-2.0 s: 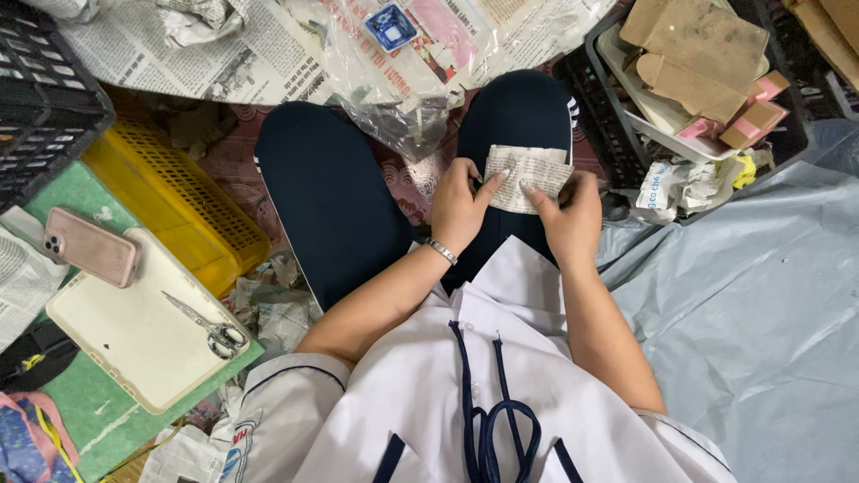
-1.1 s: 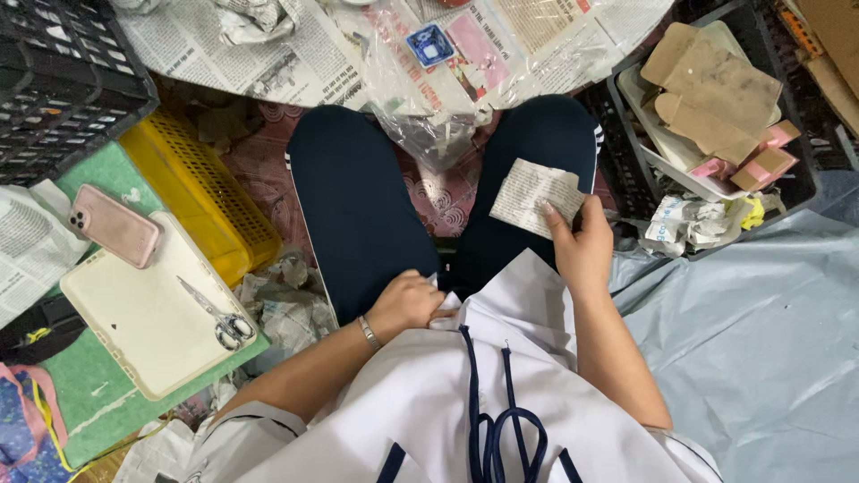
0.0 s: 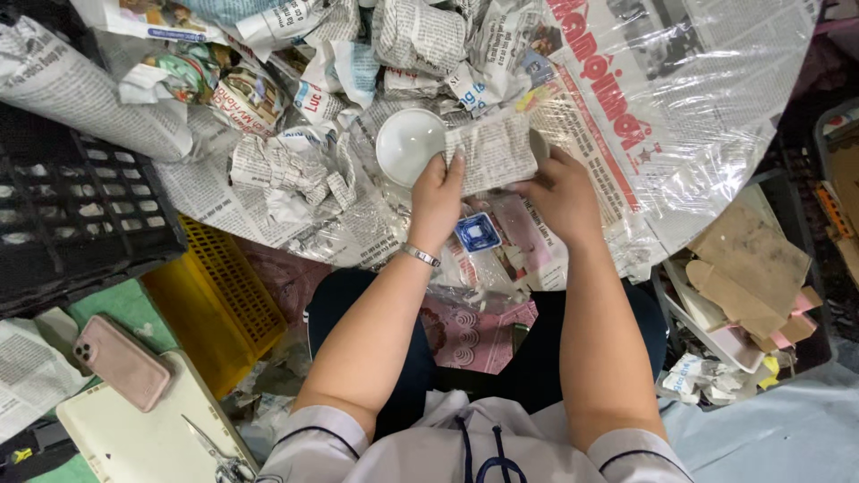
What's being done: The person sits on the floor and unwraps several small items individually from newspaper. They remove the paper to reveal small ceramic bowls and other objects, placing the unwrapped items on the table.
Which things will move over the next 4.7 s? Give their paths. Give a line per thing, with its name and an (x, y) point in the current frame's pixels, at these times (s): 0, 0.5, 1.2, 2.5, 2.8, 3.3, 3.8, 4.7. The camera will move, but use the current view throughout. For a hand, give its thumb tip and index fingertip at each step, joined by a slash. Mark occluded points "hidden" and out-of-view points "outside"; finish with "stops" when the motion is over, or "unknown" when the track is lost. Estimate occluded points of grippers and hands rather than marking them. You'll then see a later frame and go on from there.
small folded newspaper piece: (491, 152) (477, 142) (488, 168) hidden hidden hidden hidden hidden
red ceramic cup with cream interior: (538, 145) (526, 123) (510, 113) stops
crumpled newspaper sheet with blue lettering: (502, 60) (502, 60) (502, 60) (515, 158) (583, 155) (576, 101) (456, 126) (465, 142)
left hand: (462, 150)/(471, 158) (485, 151)/(463, 130) (448, 131)/(444, 122) (472, 152)/(477, 139) (469, 148)/(482, 134) (461, 154)/(490, 146) (456, 140)/(463, 122) (443, 145)/(451, 144)
right hand: (517, 187)/(522, 163) (519, 171)/(531, 149) (538, 98)/(574, 61) (568, 155)/(560, 151) (672, 164)/(669, 142) (644, 137)/(686, 100) (479, 164)/(510, 110) (500, 158)/(514, 122)

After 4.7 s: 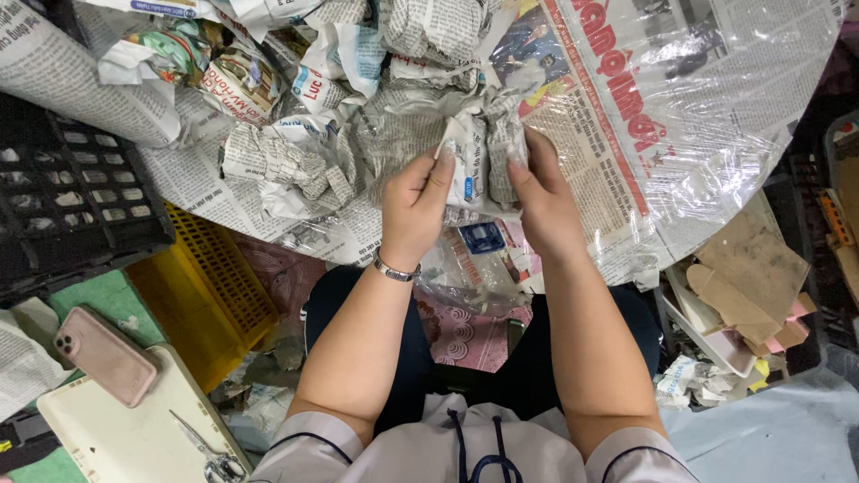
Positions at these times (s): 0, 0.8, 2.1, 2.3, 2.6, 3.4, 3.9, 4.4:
crumpled newspaper sheet with blue lettering: (470, 150) (480, 158) (489, 197) (489, 197) (490, 188) (601, 133) (459, 134) (497, 62)
left hand: (448, 157)/(455, 154) (401, 144)/(374, 124) (466, 173)/(459, 120) (460, 177)/(454, 123) (454, 190)/(452, 140) (457, 166)/(462, 169) (482, 173)/(475, 165) (438, 146)/(456, 137)
right hand: (507, 168)/(521, 128) (549, 151)/(542, 133) (532, 171)/(518, 171) (528, 171)/(513, 168) (535, 170)/(516, 161) (644, 175)/(617, 131) (556, 128)/(552, 103) (562, 57)/(554, 50)

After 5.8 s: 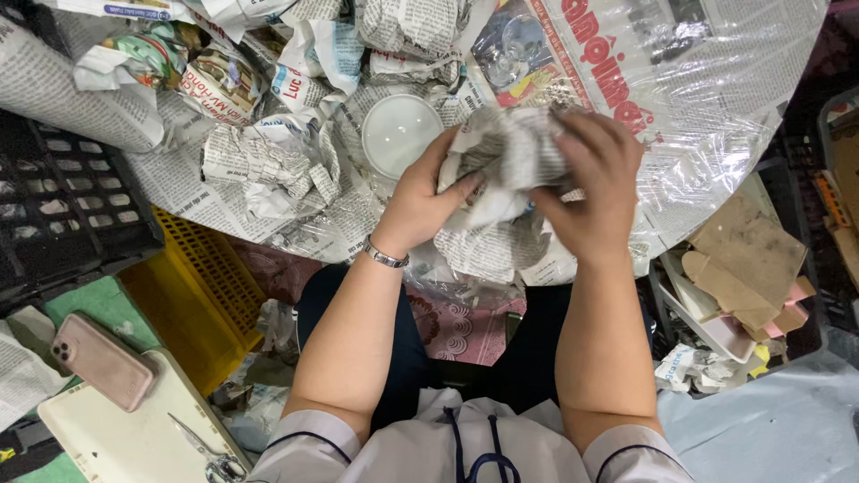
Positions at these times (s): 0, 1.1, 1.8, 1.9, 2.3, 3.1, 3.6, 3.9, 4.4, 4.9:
crumpled newspaper sheet with blue lettering: (503, 181) (589, 225) (554, 257) (554, 264) (507, 233) (504, 200) (543, 216) (531, 224) (536, 115) (557, 138)
left hand: (478, 179)/(456, 123) (446, 160)/(447, 133) (445, 211)/(475, 199) (447, 206)/(471, 194) (474, 237)/(467, 142) (447, 194)/(453, 162) (455, 202)/(470, 161) (450, 188)/(464, 182) (454, 170)/(456, 147) (383, 163)/(446, 155)
right hand: (517, 190)/(557, 129) (633, 160)/(637, 137) (568, 192)/(554, 166) (564, 209)/(559, 183) (542, 195)/(546, 154) (541, 188)/(565, 112) (602, 160)/(601, 140) (597, 174)/(602, 148) (691, 152)/(605, 118) (533, 225)/(551, 160)

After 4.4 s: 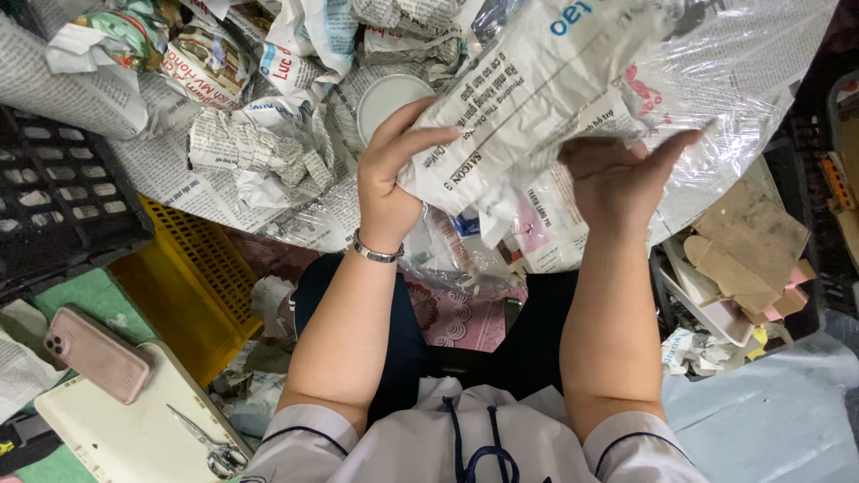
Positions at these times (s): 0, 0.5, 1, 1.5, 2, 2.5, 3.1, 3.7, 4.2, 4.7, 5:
crumpled newspaper sheet with blue lettering: (537, 101) (557, 124) (405, 131) (510, 148) (531, 137) (530, 144) (522, 154) (519, 148) (519, 138) (537, 178) (514, 126)
left hand: (451, 159)/(453, 134) (376, 152)/(443, 143) (415, 178)/(435, 112) (452, 215)/(453, 116) (474, 184)/(463, 166) (470, 168)/(461, 146) (473, 192)/(469, 129) (471, 148)/(445, 116) (505, 169)/(527, 144) (469, 203)/(476, 168) (474, 161)/(461, 137)
right hand: (696, 139)/(607, 103) (532, 215)/(551, 148) (448, 246)/(441, 217) (564, 194)/(559, 173) (572, 170)/(572, 149) (574, 134)/(578, 124) (563, 141)/(571, 135) (558, 128)/(597, 103) (574, 132)/(608, 120) (622, 117)/(597, 91) (527, 200)/(543, 129)

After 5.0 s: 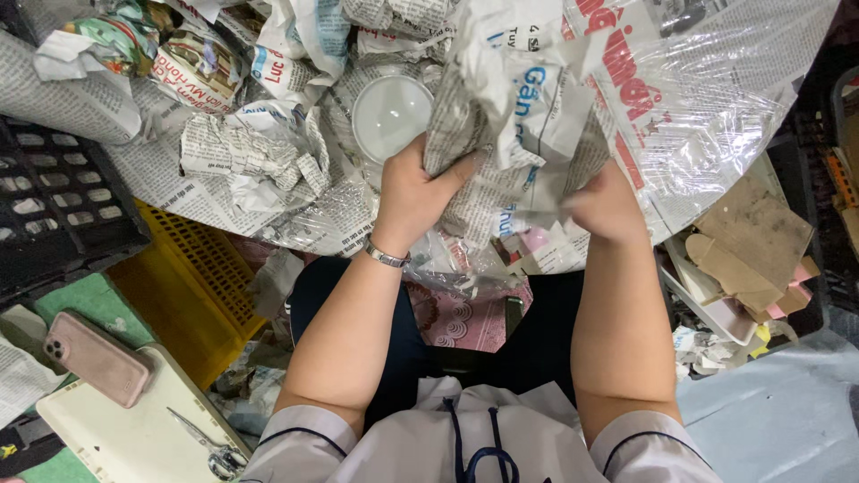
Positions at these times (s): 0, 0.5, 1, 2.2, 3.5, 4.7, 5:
red ceramic cup with cream interior: hidden hidden (518, 115) (672, 90) (554, 141) hidden hidden
crumpled newspaper sheet with blue lettering: (517, 121) (519, 170) (502, 179) (503, 132) (480, 179) hidden hidden
round newspaper-wrapped bundle: (399, 13) (399, 13) (399, 13) (399, 13) (399, 13) (511, 151) (519, 155)
left hand: (476, 158)/(462, 132) (470, 178)/(475, 143) (463, 175)/(457, 121) (493, 148)/(461, 101) (399, 111)/(383, 79) (491, 184)/(489, 173) (486, 179)/(489, 174)
right hand: (529, 198)/(546, 124) (539, 190)/(543, 161) (534, 189)/(523, 171) (608, 121)/(709, 69) (439, 74)/outside (525, 177)/(529, 130) (519, 183)/(533, 127)

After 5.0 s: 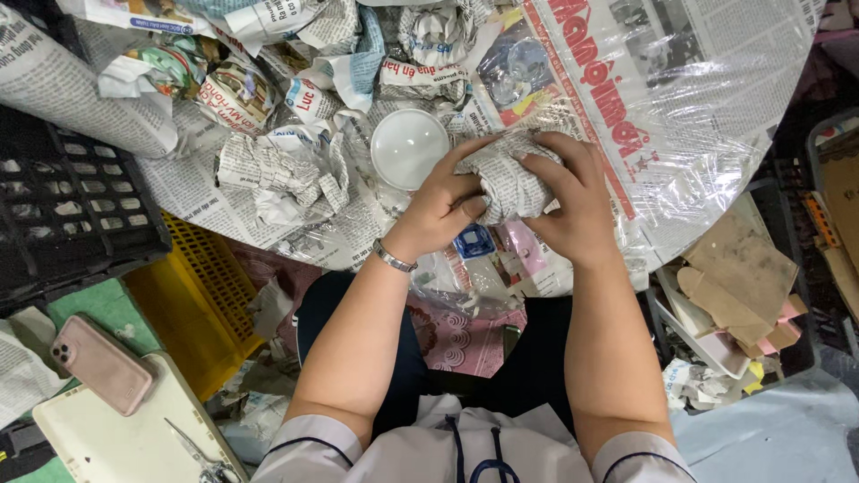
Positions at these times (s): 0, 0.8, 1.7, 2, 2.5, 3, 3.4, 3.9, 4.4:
round newspaper-wrapped bundle: (510, 178) (516, 166) (517, 149) (486, 151) (462, 157) (503, 146) (523, 126) (507, 141) (518, 136)
left hand: (482, 202)/(484, 198) (482, 188)/(469, 189) (475, 184)/(458, 127) (457, 215)/(466, 155) (455, 189)/(449, 167) (435, 152)/(444, 131) (473, 187)/(471, 161) (490, 211)/(475, 180) (454, 181)/(441, 186)
right hand: (512, 206)/(523, 156) (526, 199)/(548, 138) (541, 174)/(546, 151) (533, 182)/(506, 169) (502, 196)/(475, 181) (519, 185)/(544, 146) (537, 176)/(562, 139) (523, 201)/(523, 163) (547, 186)/(560, 144)

